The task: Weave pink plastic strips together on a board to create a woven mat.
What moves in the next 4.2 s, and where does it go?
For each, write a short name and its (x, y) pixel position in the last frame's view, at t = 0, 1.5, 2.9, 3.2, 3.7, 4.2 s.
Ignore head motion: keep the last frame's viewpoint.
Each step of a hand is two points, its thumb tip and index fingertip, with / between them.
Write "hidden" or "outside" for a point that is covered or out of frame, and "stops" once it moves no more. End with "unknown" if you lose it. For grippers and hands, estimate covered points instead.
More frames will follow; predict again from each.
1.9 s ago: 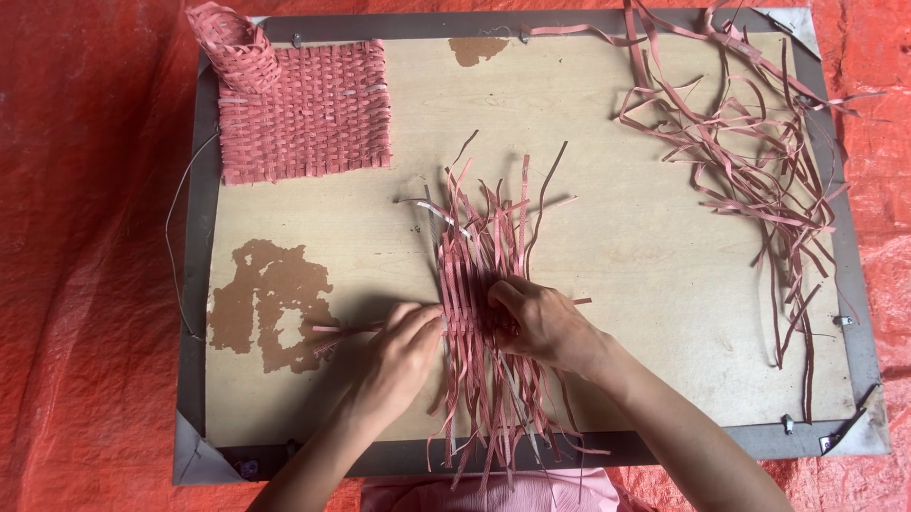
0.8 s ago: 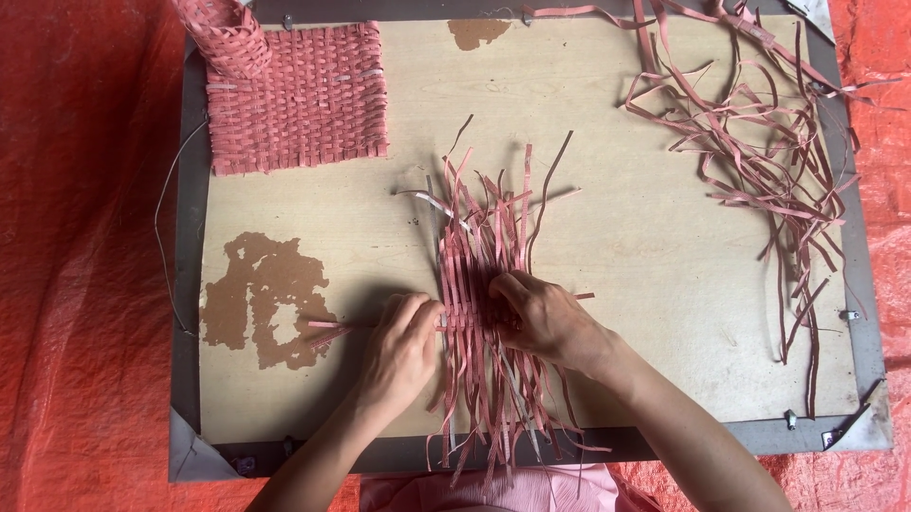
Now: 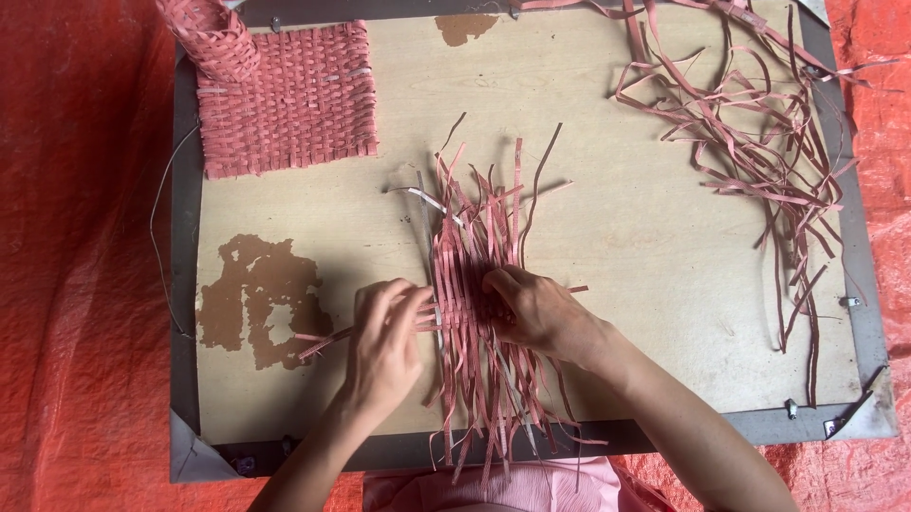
partly woven pink strip mat: (474, 311) (471, 310) (488, 284) (492, 285) (491, 286) (484, 283)
left hand: (409, 311)/(431, 293) (434, 336)/(423, 321) (443, 296)/(438, 306) stops
right hand: (500, 324)/(488, 288) (497, 321)/(484, 288) (541, 278)/(538, 262) (541, 280)/(544, 265) (538, 286)/(542, 268) (520, 288)/(522, 281)

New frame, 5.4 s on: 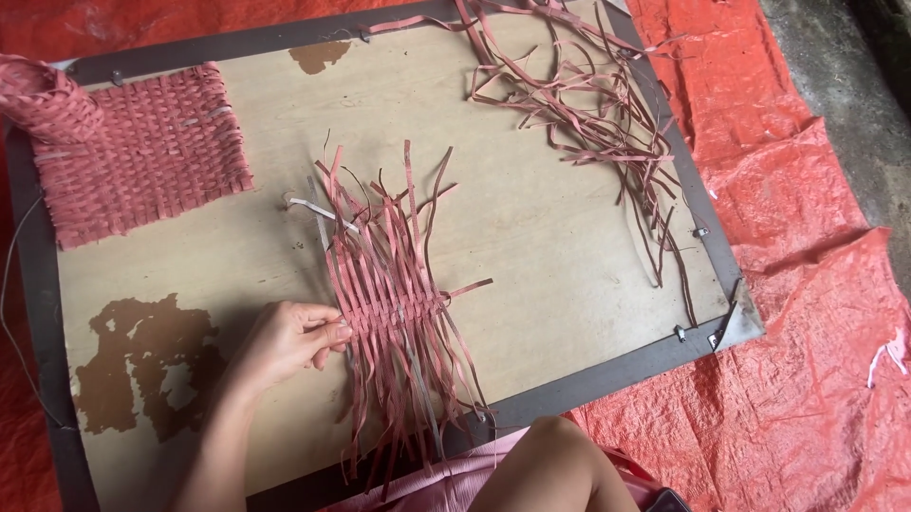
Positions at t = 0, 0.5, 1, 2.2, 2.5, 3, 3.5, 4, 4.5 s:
left hand: (344, 333)/(349, 333) (344, 332)/(349, 335) (350, 334)/(353, 340) (347, 361)/(342, 342) (341, 348)/(335, 335) (334, 360)/(338, 324) (340, 359)/(341, 324) (341, 358)/(342, 318) (339, 366)/(342, 323)

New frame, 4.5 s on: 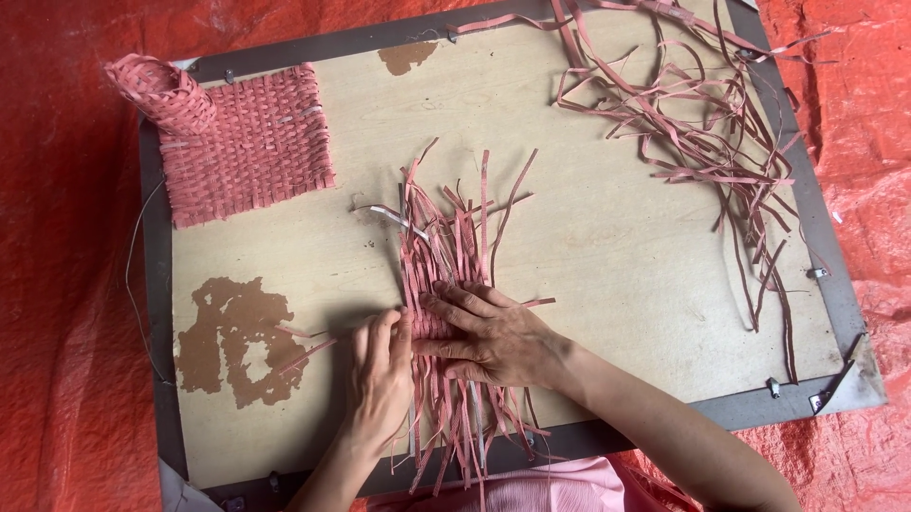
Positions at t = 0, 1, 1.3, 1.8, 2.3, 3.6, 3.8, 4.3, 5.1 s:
left hand: (396, 351)/(403, 311) (400, 350)/(434, 319) (400, 356)/(430, 326) (409, 356)/(446, 328) (408, 360)/(446, 330) (411, 358)/(446, 327) stops
right hand: (445, 378)/(411, 349) (478, 326)/(471, 316) (510, 284)/(497, 277) (495, 296)/(502, 266) (501, 296)/(502, 292) (501, 293)/(506, 284) (506, 294)/(505, 286) (495, 303)/(484, 300) (516, 331)/(514, 293)

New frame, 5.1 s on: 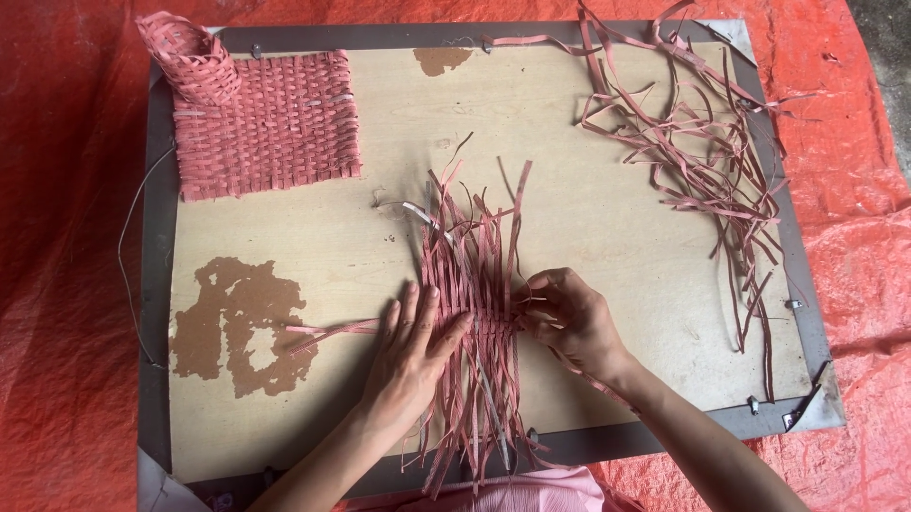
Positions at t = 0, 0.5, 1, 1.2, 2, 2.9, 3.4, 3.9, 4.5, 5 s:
left hand: (420, 344)/(466, 313) (437, 341)/(460, 305) (426, 340)/(469, 310) (428, 340)/(470, 310) (430, 340)/(469, 313) (427, 342)/(472, 312) (428, 335)/(471, 315) (427, 340)/(474, 311) (429, 342)/(469, 311) (492, 359)/(496, 306)
right hand: (530, 329)/(533, 291) (521, 324)/(514, 319) (516, 319)/(498, 311) (516, 305)/(497, 277) (525, 302)/(517, 291) (531, 289)/(511, 284) (520, 298)/(514, 295) (547, 296)/(501, 294) (514, 306)/(497, 305) (512, 297)/(516, 310)

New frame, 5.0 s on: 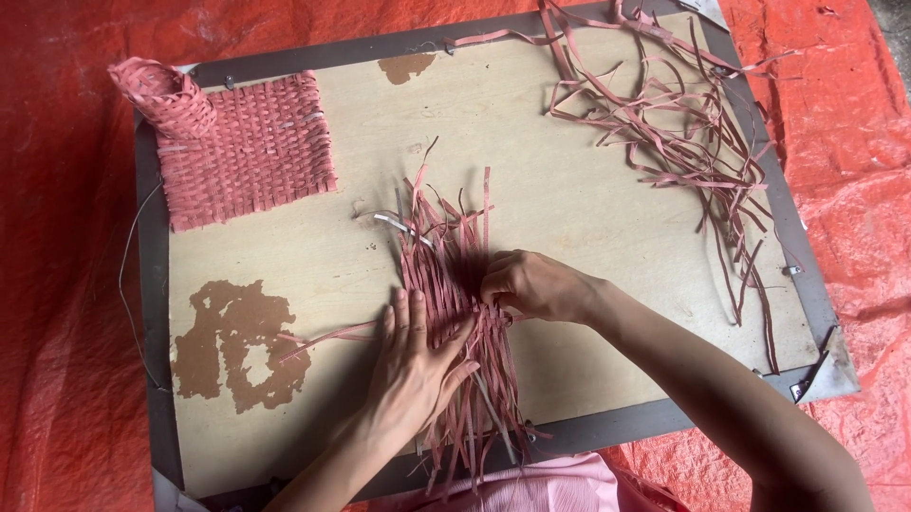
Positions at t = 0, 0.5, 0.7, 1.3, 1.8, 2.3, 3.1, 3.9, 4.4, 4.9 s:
left hand: (478, 363)/(474, 310) (486, 367)/(493, 317) (484, 366)/(494, 316) (484, 367)/(485, 316) (486, 366)/(487, 317) stops
right hand: (493, 299)/(498, 312) (498, 292)/(483, 300) (485, 307)/(482, 303) (497, 309)/(475, 329) (473, 309)/(472, 306) (493, 298)/(470, 308) (481, 304)/(475, 300) (473, 298)/(477, 304) (472, 298)/(478, 306) (485, 270)/(477, 263)

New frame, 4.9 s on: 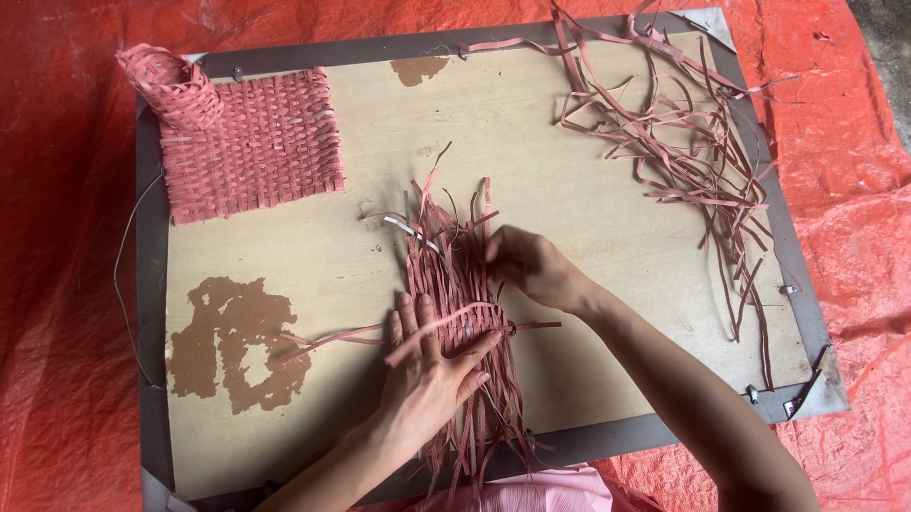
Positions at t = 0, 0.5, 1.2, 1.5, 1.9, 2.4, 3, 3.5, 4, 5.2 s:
right hand: (498, 273)/(491, 266) (484, 283)/(486, 272) (491, 292)/(502, 277) (484, 311)/(480, 298) (504, 314)/(504, 315) (503, 309)/(492, 305) (479, 297)/(473, 300) (479, 303)/(481, 306) (460, 302)/(467, 305) (494, 309)/(500, 318)

